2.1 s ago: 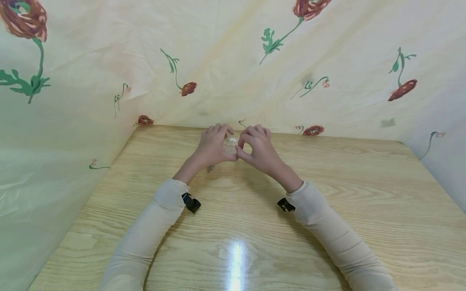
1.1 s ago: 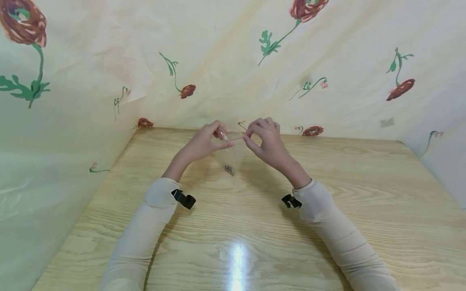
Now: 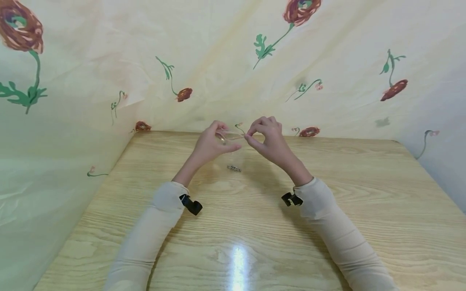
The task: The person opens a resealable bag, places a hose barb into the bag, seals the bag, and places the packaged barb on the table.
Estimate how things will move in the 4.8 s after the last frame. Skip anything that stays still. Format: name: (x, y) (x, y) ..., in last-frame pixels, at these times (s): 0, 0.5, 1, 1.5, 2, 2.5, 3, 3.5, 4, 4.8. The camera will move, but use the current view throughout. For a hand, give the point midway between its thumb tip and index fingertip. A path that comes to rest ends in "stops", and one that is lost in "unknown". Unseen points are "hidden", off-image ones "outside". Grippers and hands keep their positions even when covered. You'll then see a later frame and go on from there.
clear resealable bag with metal hose barb: (233, 151) (232, 154) (231, 152) (229, 152) (225, 151) (219, 152) stops
left hand: (241, 137) (241, 137) (235, 129) (237, 131) (235, 131) (232, 133) (232, 136) (230, 137) stops
right hand: (254, 138) (250, 140) (249, 135) (246, 138) (247, 135) (245, 132) (240, 135) (236, 142) (234, 144) (235, 148)

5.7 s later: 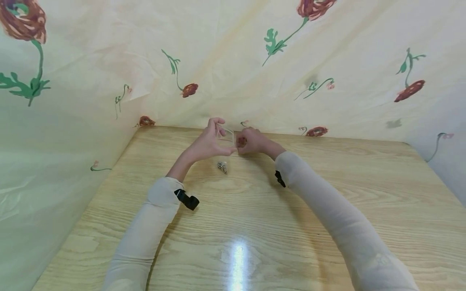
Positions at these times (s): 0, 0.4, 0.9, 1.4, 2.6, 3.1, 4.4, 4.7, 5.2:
left hand: (237, 136) (240, 138) (246, 140) stops
right hand: (248, 149) (252, 148) (258, 144) (259, 139) (256, 130) (251, 135) stops

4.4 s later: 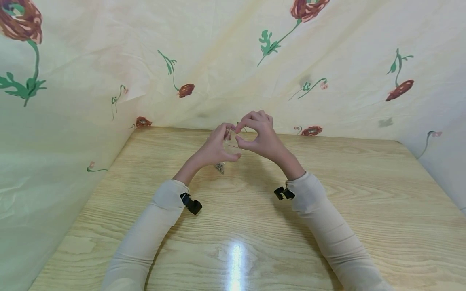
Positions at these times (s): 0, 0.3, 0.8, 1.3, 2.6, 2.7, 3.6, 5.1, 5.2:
left hand: (246, 142) (245, 141) (245, 141) (244, 141) (242, 140) (242, 140) (237, 136) (250, 138) (250, 139)
right hand: (244, 136) (244, 136) (248, 135) (250, 142) (249, 149) (249, 148) (255, 140) stops

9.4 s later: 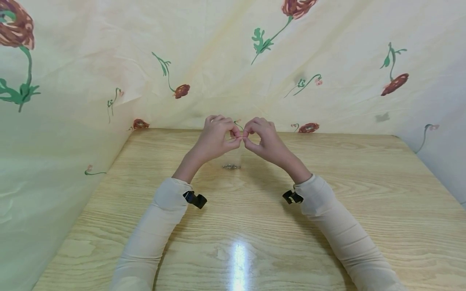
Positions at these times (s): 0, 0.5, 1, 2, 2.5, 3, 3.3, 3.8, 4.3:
right hand: (252, 139) (254, 138) (255, 137) (258, 134) stops

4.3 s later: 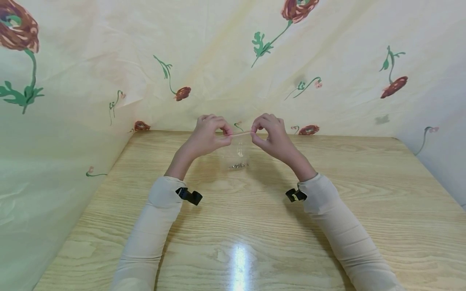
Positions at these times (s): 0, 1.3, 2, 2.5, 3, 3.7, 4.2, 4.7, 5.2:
clear resealable bag with metal hose barb: (238, 150) (240, 150) (242, 149) (242, 149) (242, 149) (241, 150) (241, 150) (241, 145) (242, 139)
left hand: (238, 137) (235, 138) (234, 138) (234, 138) (232, 138) (231, 138) (231, 137) (231, 132) (234, 123)
right hand: (261, 134) (264, 133) (266, 132) (267, 132) (267, 132) (267, 132) (267, 135) (268, 129) (270, 122)

